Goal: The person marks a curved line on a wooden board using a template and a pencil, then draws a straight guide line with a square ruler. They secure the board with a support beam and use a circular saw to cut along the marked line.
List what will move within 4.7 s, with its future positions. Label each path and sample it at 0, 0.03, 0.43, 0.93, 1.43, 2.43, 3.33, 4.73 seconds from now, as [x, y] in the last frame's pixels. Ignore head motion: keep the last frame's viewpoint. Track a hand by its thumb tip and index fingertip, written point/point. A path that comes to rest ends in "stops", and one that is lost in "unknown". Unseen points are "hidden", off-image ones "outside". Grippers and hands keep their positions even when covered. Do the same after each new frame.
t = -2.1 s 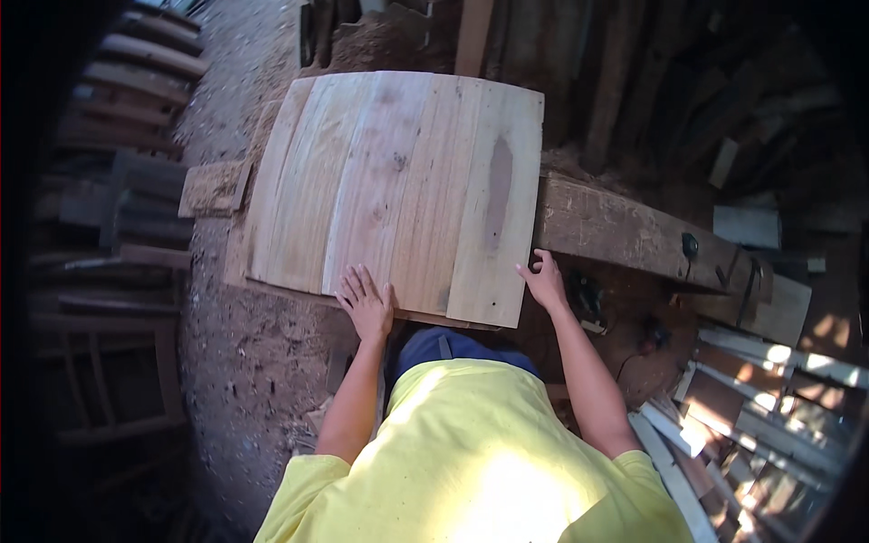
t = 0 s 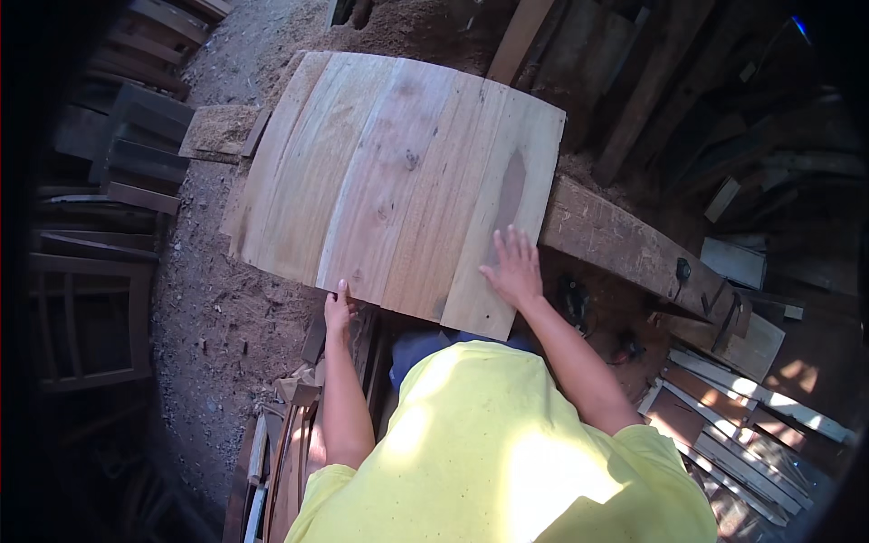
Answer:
long curved wooden template plank: [657, 71] [657, 71] [657, 71] [657, 71] [657, 71] [701, 5] hidden [459, 74]
left hand: [341, 279]/[346, 293] [349, 277]/[353, 292] [358, 279]/[328, 271] [498, 247]/[479, 214] [519, 167]/[508, 137] [502, 159]/[483, 132] [477, 224]/[438, 207] [497, 238]/[446, 208]
right hand: [482, 273]/[503, 238] [480, 277]/[501, 238] [472, 310]/[475, 269] [523, 238]/[534, 209] [580, 147]/[588, 135] [666, 50]/[675, 62] [610, 32]/[609, 30] [516, 121]/[518, 118]

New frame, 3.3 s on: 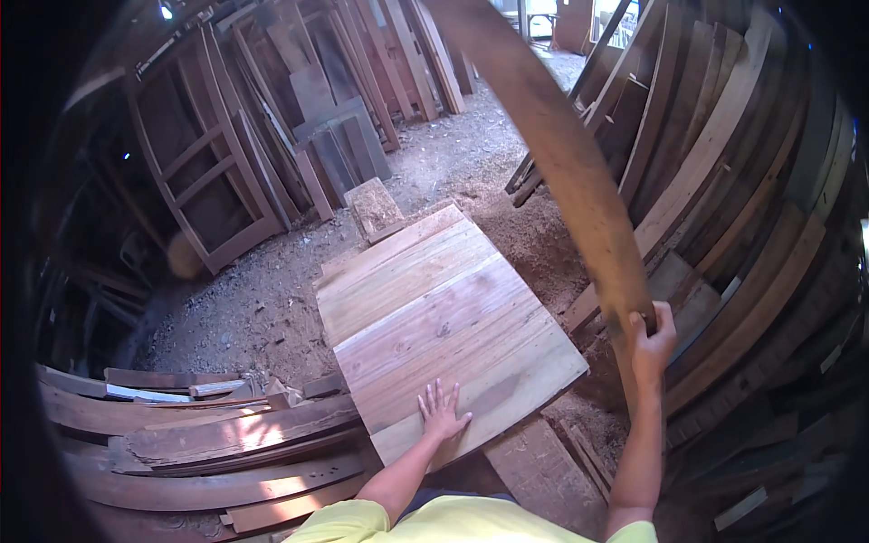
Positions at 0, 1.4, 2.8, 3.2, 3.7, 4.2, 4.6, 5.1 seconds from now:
wide panel of joined wooden planks: [434, 326] [434, 326] [434, 326] [441, 342] [443, 350] stops
long curved wooden template plank: [577, 176] [474, 298] [493, 304] [480, 295] [492, 304] [521, 302] [512, 290] [510, 294]
left hand: [471, 415]/[455, 383] [475, 434]/[460, 388] [457, 253]/[463, 237] [495, 261]/[498, 251] [403, 240]/[387, 225] [432, 230]/[427, 214] [460, 271]/[457, 249] [470, 275]/[469, 256]
right hand: [633, 310]/[641, 308] [553, 362]/[561, 361] [569, 419]/[575, 428] [570, 422]/[572, 429] [558, 428]/[565, 434] [577, 409]/[580, 416] [578, 395]/[580, 407] [586, 398]/[589, 416]

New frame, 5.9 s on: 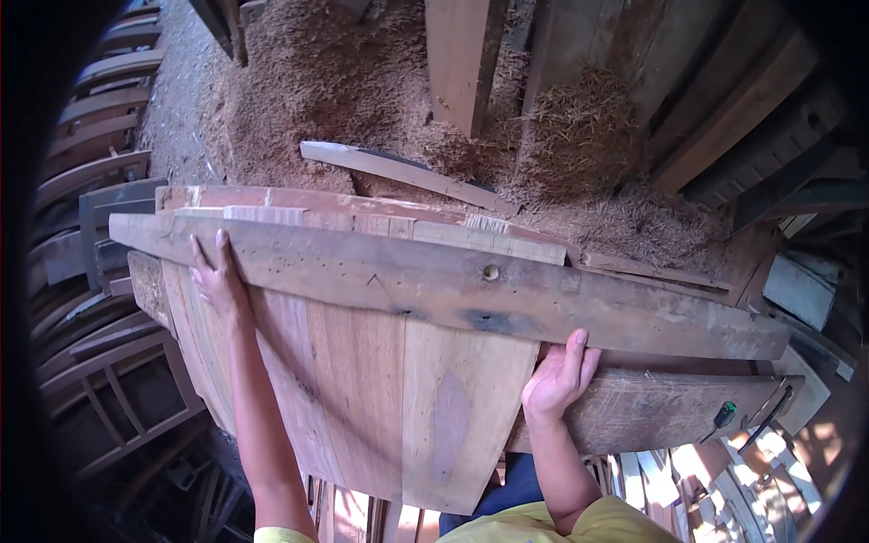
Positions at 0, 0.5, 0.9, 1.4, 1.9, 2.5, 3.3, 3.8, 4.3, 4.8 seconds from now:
left hand: [221, 234]/[192, 234] [214, 235]/[189, 239] [212, 236]/[189, 238] [213, 235]/[190, 236] [214, 236]/[193, 237] [215, 250]/[191, 241] stops

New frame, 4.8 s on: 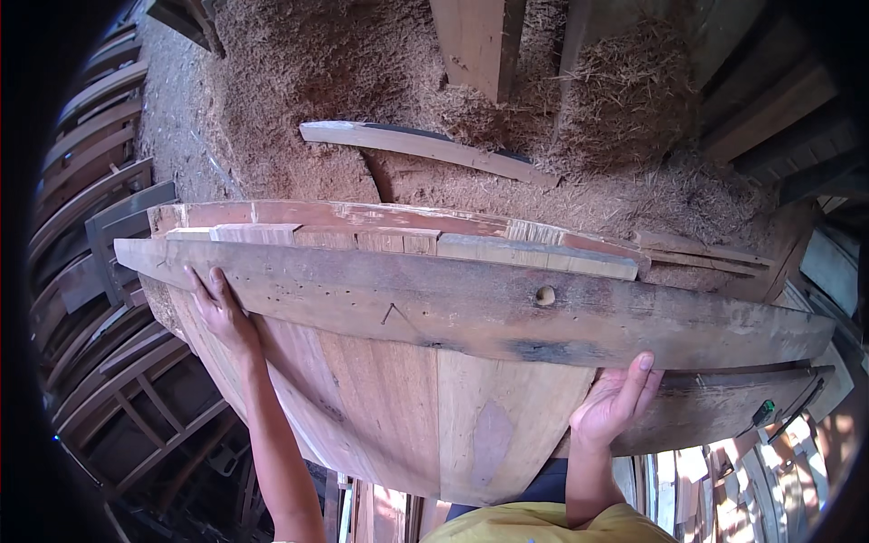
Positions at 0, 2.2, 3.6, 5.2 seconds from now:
long curved wooden template plank: [455, 303] [224, 291] [206, 283] [231, 267]
black pencil: hidden hidden [151, 225] [171, 218]
left hand: [214, 271]/[189, 265] [244, 244]/[195, 256] stops

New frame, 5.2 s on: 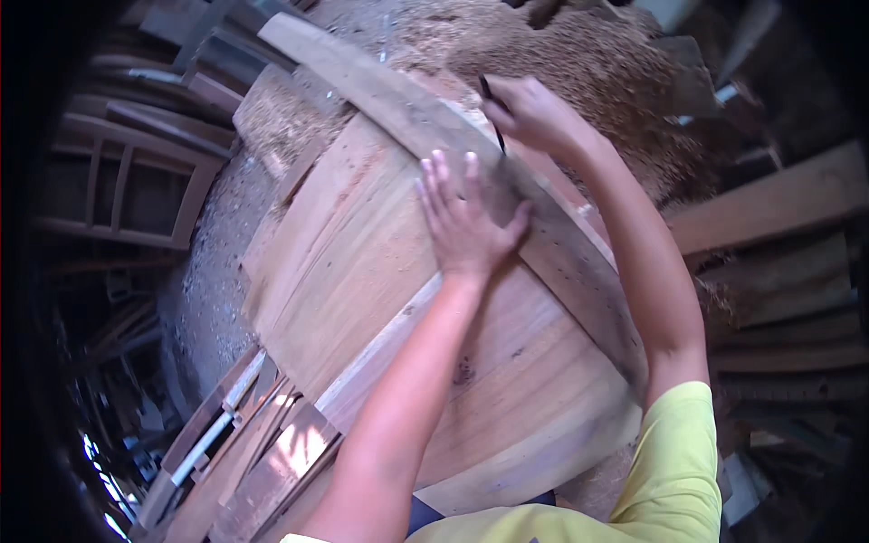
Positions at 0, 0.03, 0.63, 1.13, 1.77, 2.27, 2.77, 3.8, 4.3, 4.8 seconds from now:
wide panel of joined wooden planks: [462, 333] [462, 333] [462, 333] [462, 333] [462, 333] [462, 333] [462, 333] [462, 333] [457, 317] [432, 321]
long curved wooden template plank: [543, 224] [530, 215] [485, 178] [567, 267] [609, 322] [672, 371] hidden hidden hidden hidden
black pencil: [493, 115] [465, 98] [388, 62] [628, 216] [715, 423] [738, 471] [786, 403] hidden hidden hidden
left hand: [520, 205]/[463, 154] [521, 205]/[462, 154] [520, 208]/[460, 155] [512, 197]/[457, 150] [474, 178]/[421, 142] [362, 132]/[420, 112] unknown
right hand: [488, 115]/[497, 113] [458, 94]/[469, 92] [382, 60]/[387, 57] [605, 217]/[604, 217] [714, 420]/[710, 421] [732, 452]/[738, 455] [792, 389]/[781, 377] unknown

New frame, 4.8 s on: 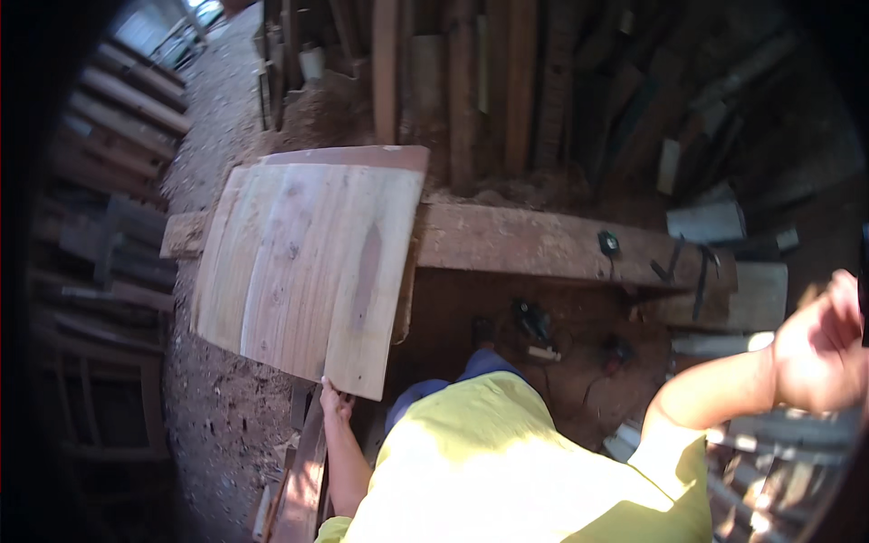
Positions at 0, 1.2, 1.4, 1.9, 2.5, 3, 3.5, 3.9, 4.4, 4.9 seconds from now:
wide panel of joined wooden planks: [299, 265] [284, 275] stops
dark metal square ruler: [668, 267] [668, 267] [656, 249] [654, 245] [550, 213] [306, 176] [253, 211] [245, 181] [253, 177] [252, 178]
left hand: [320, 375]/[331, 373] [344, 381]/[322, 387] [355, 348]/[325, 350] [358, 366]/[330, 360] [324, 391]/[298, 382] [336, 221]/[325, 201] [236, 214]/[235, 220] [226, 182]/[222, 186] stops

